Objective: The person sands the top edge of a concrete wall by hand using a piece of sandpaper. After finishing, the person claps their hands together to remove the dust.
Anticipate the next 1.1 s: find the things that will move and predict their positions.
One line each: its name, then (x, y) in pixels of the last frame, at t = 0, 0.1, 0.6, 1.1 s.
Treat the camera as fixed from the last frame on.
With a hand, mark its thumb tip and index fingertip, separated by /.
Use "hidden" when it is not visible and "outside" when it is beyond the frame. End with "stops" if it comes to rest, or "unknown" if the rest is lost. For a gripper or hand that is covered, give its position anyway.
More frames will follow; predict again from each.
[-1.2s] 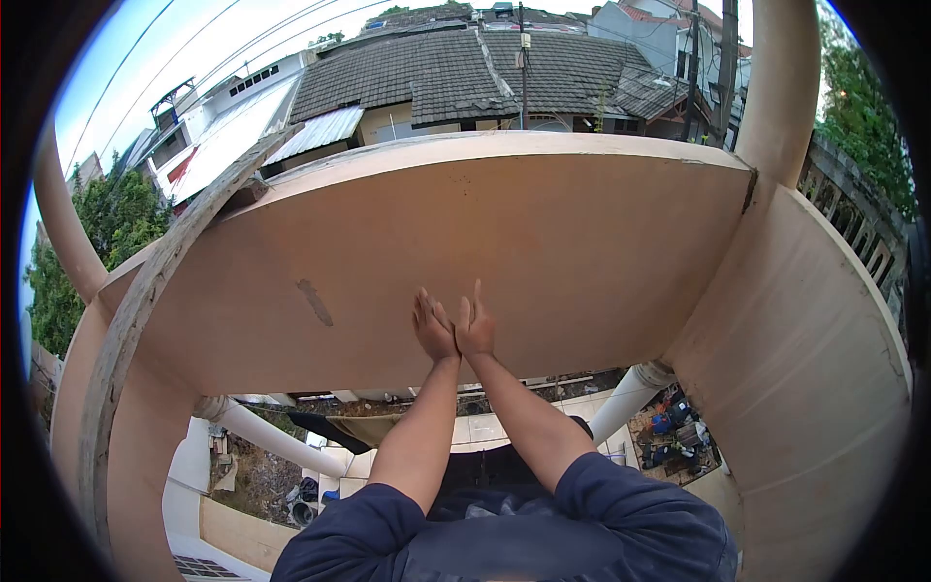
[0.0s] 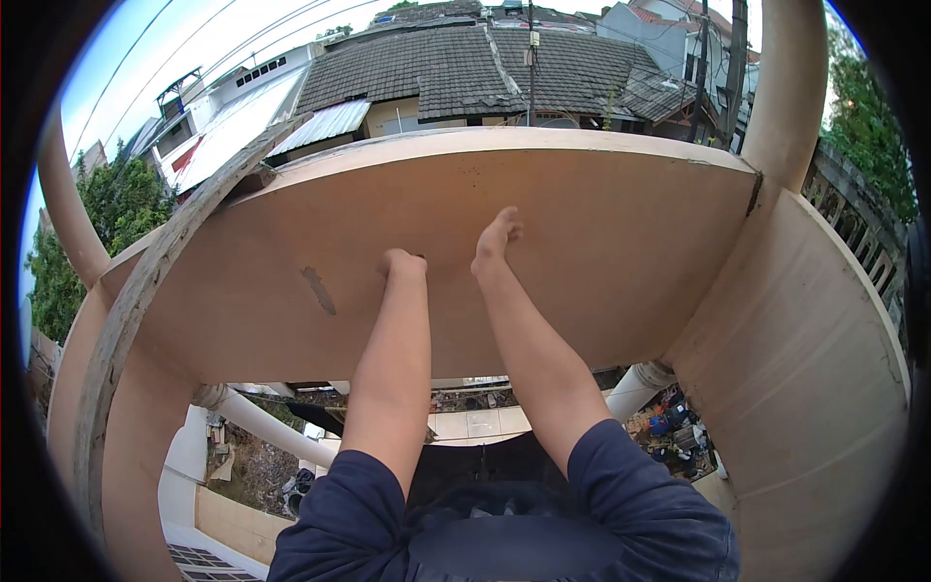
left hand: (384, 258)/(393, 253) (371, 229)/(381, 228) (425, 148)/(414, 123) (445, 252)/(435, 229)
right hand: (512, 206)/(517, 228) (500, 175)/(524, 194) (437, 164)/(461, 122) (464, 257)/(468, 226)

